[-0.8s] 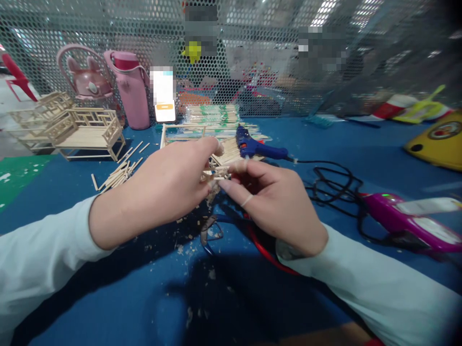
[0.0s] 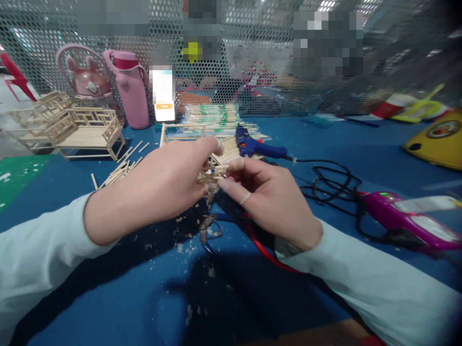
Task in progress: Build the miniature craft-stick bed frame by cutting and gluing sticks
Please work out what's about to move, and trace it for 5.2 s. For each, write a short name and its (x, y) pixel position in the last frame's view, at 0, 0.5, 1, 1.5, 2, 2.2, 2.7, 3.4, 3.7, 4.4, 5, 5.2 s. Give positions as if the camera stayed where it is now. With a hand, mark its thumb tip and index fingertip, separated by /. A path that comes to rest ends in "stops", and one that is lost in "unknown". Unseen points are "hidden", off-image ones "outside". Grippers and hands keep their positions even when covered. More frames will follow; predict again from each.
left hand: (204, 178)/(213, 157) (205, 174)/(216, 153) (205, 173)/(216, 155) (206, 174)/(214, 156) (204, 174)/(216, 156) (204, 174)/(216, 158) (179, 149)/(193, 109) (137, 168)/(138, 176) (162, 204)/(170, 203) (118, 184)/(119, 183) (95, 164)/(98, 164) (112, 170)/(112, 167)
right hand: (220, 181)/(219, 177) (221, 178)/(217, 178) (219, 176)/(218, 179) (219, 176)/(217, 181) (219, 178)/(217, 175) (218, 176)/(214, 176) (232, 182)/(224, 162) (301, 137)/(293, 166) (279, 170)/(281, 152) (244, 222)/(240, 221) (251, 231)/(241, 222) (250, 233)/(243, 222)

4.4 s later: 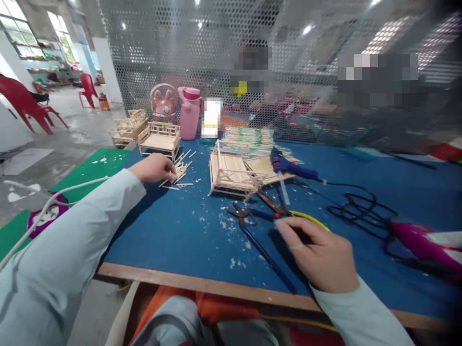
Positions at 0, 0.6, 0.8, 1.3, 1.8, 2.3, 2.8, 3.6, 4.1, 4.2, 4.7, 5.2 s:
blue-handled cutting pliers: (250, 225) (250, 225) (250, 225) (252, 227) (311, 235) (289, 233) (331, 257) (309, 249) (300, 247) (297, 248) (271, 194) (326, 195)
short wooden stick: hidden hidden hidden hidden hidden hidden hidden hidden (214, 182) (220, 188) (245, 223) (280, 221)
left hand: (175, 179)/(173, 179) (161, 162)/(160, 162) (171, 168)/(169, 166) (189, 184)/(180, 186) (201, 175)/(202, 168) (243, 236)/(237, 244) (192, 177)/(190, 178) (184, 177)/(187, 176) (213, 174)/(201, 197) (222, 187)/(214, 208) (248, 231)/(229, 242) (235, 210)/(226, 217)
right hand: (278, 223)/(274, 223) (283, 234)/(274, 227) (282, 234)/(276, 226) (270, 250)/(266, 256) (316, 254)/(301, 251) (269, 271)/(263, 258) (294, 265)/(284, 246) (307, 281)/(275, 248) (293, 277)/(274, 238) (286, 271)/(272, 233) (250, 210)/(250, 198) (287, 206)/(292, 197)

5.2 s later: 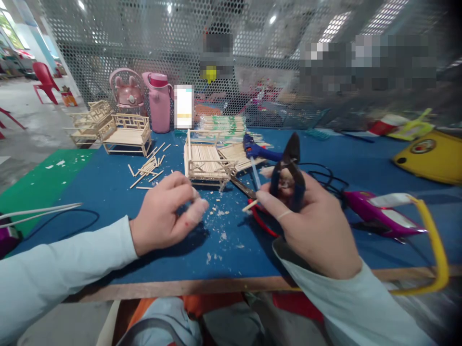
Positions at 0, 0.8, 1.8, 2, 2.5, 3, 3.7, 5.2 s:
blue-handled cutting pliers: (288, 174) (287, 177) (244, 216) (240, 215) (239, 219) (237, 225) (235, 225) (266, 205)
short wooden stick: (250, 206) (246, 205) (220, 197) (221, 199) (221, 201) (215, 210) (217, 206) hidden
left hand: (205, 201)/(198, 209) (178, 197)/(173, 196) (218, 205)/(209, 229) (218, 207)/(208, 230) (218, 210)/(209, 233) (228, 219)/(214, 241) (224, 214)/(208, 245) (200, 205)/(199, 214)
right hand: (255, 189)/(259, 180) (254, 187)/(258, 176) (247, 233)/(228, 206) (247, 233)/(224, 207) (248, 237)/(221, 208) (251, 244)/(222, 210) (255, 247)/(220, 230) (265, 226)/(248, 194)

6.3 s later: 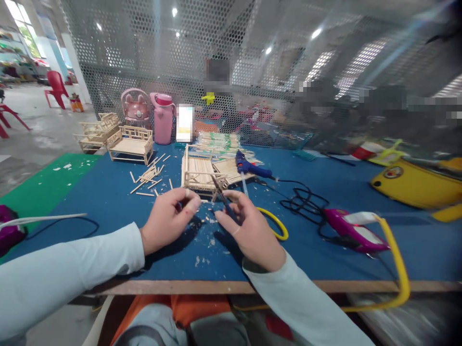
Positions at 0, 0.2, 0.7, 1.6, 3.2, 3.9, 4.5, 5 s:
blue-handled cutting pliers: (226, 204) (207, 216) (202, 244) stops
scissors with red and yellow handles: (257, 213) (257, 213) (248, 213) (298, 249) (226, 231) (248, 226) (250, 219) (236, 227)
short wooden stick: (203, 201) (205, 203) (210, 208) hidden (215, 200) (219, 209) (219, 219) (214, 217)
left hand: (199, 203)/(200, 210) (187, 193)/(188, 202) (206, 205)/(203, 215) (212, 235)/(206, 239) (211, 203)/(207, 214) (212, 210)/(212, 219) (220, 221)/(222, 239) (210, 208)/(204, 231)
right hand: (215, 211)/(220, 198) (202, 228)/(212, 208) (264, 229)/(252, 214) (299, 266)/(288, 239) (211, 238)/(206, 228) (227, 221)/(228, 217) (217, 213)/(223, 208) (227, 236)/(221, 225)

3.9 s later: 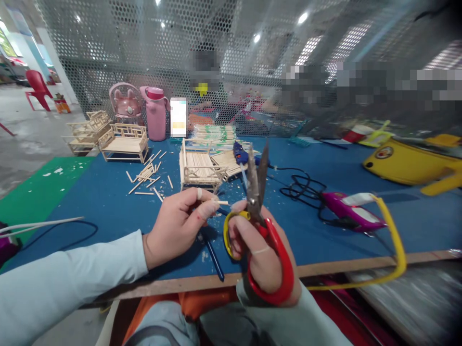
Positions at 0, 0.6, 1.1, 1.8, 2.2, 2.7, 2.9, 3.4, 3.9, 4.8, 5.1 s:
scissors with red and yellow handles: (256, 217) (257, 210) (244, 220) (247, 207) (248, 206) (239, 218) (233, 223) (233, 224) (234, 225) (312, 226) (281, 200)
short wooden stick: (222, 203) (222, 212) (218, 211) (220, 219) (217, 209) (213, 199) (215, 199) (216, 201) (218, 202) (215, 211) (214, 203)
left hand: (215, 204)/(216, 213) (225, 215)/(227, 233) (213, 202)/(208, 226) (218, 208)/(207, 233) (219, 212)/(222, 226) (209, 197)/(204, 221) (211, 196)/(204, 222) (213, 198)/(208, 221) (215, 198)/(210, 223) (213, 209)/(206, 224) (211, 201)/(202, 216)
right hand: (231, 213)/(231, 210) (221, 207)/(225, 201) (233, 229)/(225, 219) (224, 208)/(227, 201) (220, 204)/(226, 193) (232, 231)/(222, 216) (229, 244)/(215, 221) (233, 249)/(212, 220) (232, 249)/(212, 220) (301, 231)/(301, 220) (281, 203)/(280, 198)

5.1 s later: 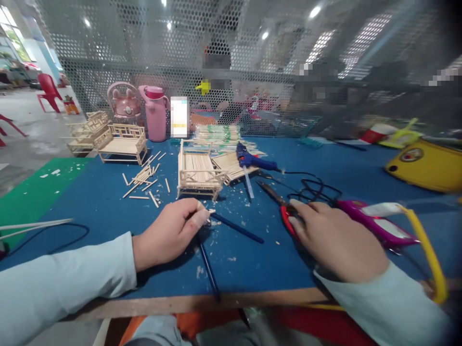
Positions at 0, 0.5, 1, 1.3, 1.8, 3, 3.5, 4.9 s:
short wooden stick: (212, 211) (210, 190) (216, 186) (214, 181) (211, 180) (231, 177) hidden (211, 181)
left hand: (208, 208)/(197, 225) (209, 198)/(197, 211) (203, 191)/(198, 182) (198, 178)/(230, 143) (206, 176)/(223, 143) (206, 176)/(219, 141) (205, 174)/(218, 141) (209, 180)/(221, 145)
right hand: (288, 211)/(287, 205) (217, 195)/(214, 194) (224, 184)/(218, 186) (220, 180)/(218, 182) (214, 181)/(215, 184) (237, 180)/(235, 159) (232, 184)/(230, 161) (217, 182)/(214, 182)

